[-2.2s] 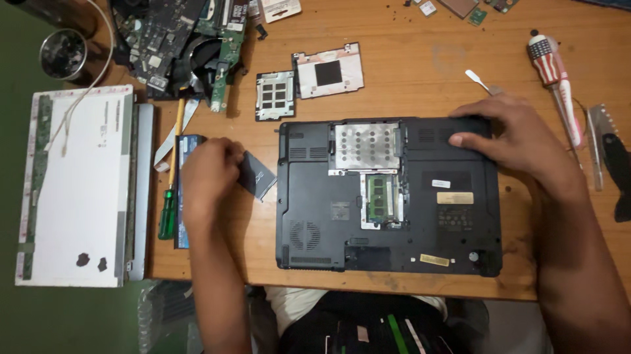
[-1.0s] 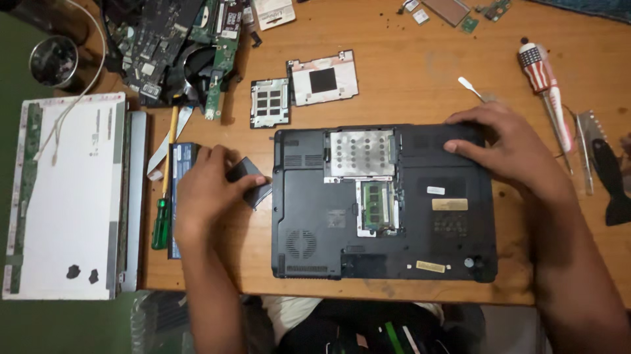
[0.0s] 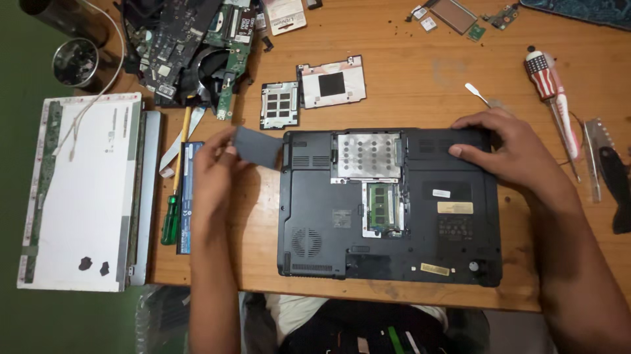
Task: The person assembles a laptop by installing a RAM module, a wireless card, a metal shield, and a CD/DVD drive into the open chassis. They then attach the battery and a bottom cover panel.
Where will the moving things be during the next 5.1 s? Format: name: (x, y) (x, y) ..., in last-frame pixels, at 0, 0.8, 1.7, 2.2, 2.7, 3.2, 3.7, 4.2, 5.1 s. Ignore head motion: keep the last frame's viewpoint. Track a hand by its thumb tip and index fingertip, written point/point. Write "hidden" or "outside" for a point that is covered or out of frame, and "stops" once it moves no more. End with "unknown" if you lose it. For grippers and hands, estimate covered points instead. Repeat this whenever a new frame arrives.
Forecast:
dark grey plastic slot card: (256, 148) (257, 152) (255, 155) (258, 155) (259, 155) (265, 154) (266, 155) (266, 160) (272, 155)
left hand: (233, 149)/(238, 132) (238, 156)/(232, 143) (236, 162)/(240, 145) (238, 163)/(247, 147) (240, 162)/(246, 146) (247, 163)/(252, 146) (252, 160)/(247, 136) (260, 162)/(252, 132) (280, 152)/(268, 129)

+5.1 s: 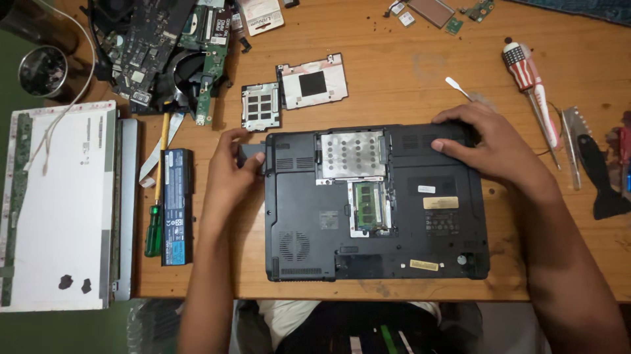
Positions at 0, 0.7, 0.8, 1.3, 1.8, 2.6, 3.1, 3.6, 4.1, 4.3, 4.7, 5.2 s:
small black RAM cover panel with foil backing: (260, 106) (260, 106) (260, 106) (260, 106) (260, 106) (258, 97) (318, 114) (371, 153) (384, 166) (342, 124) (334, 132) (352, 143)
left hand: (262, 154)/(248, 131) (262, 156)/(258, 157) (265, 160)/(259, 161) (280, 168)/(269, 167) (276, 171)/(266, 156) (268, 114)/(254, 103) (288, 121)/(296, 109) (347, 170)/(348, 144) (356, 174)/(360, 133) (329, 146)/(307, 121) (344, 163)/(348, 144) (357, 176)/(360, 154)
right hand: (435, 146)/(437, 122) (436, 148)/(439, 124) (435, 149)/(439, 124) (432, 145)/(434, 125) (432, 144)/(432, 124) (434, 145)/(435, 126) (437, 143)/(447, 118) (410, 184)/(424, 123) (420, 177)/(421, 135) (435, 161)/(442, 118) (430, 167)/(426, 138) (422, 172)/(417, 157)

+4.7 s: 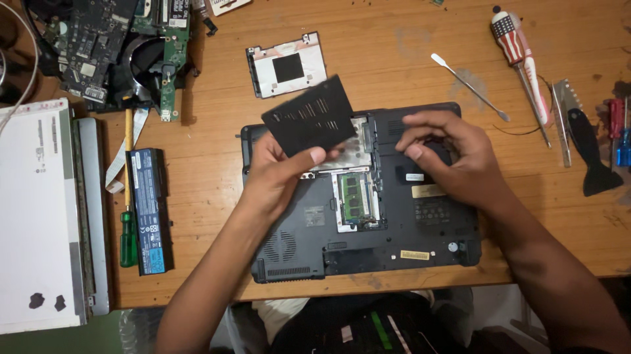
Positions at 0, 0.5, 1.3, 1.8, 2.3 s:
small black RAM cover panel with foil backing: (310, 120) (329, 131) (368, 173) (364, 199) (361, 202)
left hand: (322, 154)/(325, 132) (337, 167)/(339, 142) (346, 175)/(350, 137) (347, 200)/(354, 172) (349, 203)/(353, 172)
right hand: (412, 152)/(407, 121) (404, 157)/(399, 141) (396, 160)/(379, 143) (383, 179)/(381, 168) (377, 186)/(375, 173)

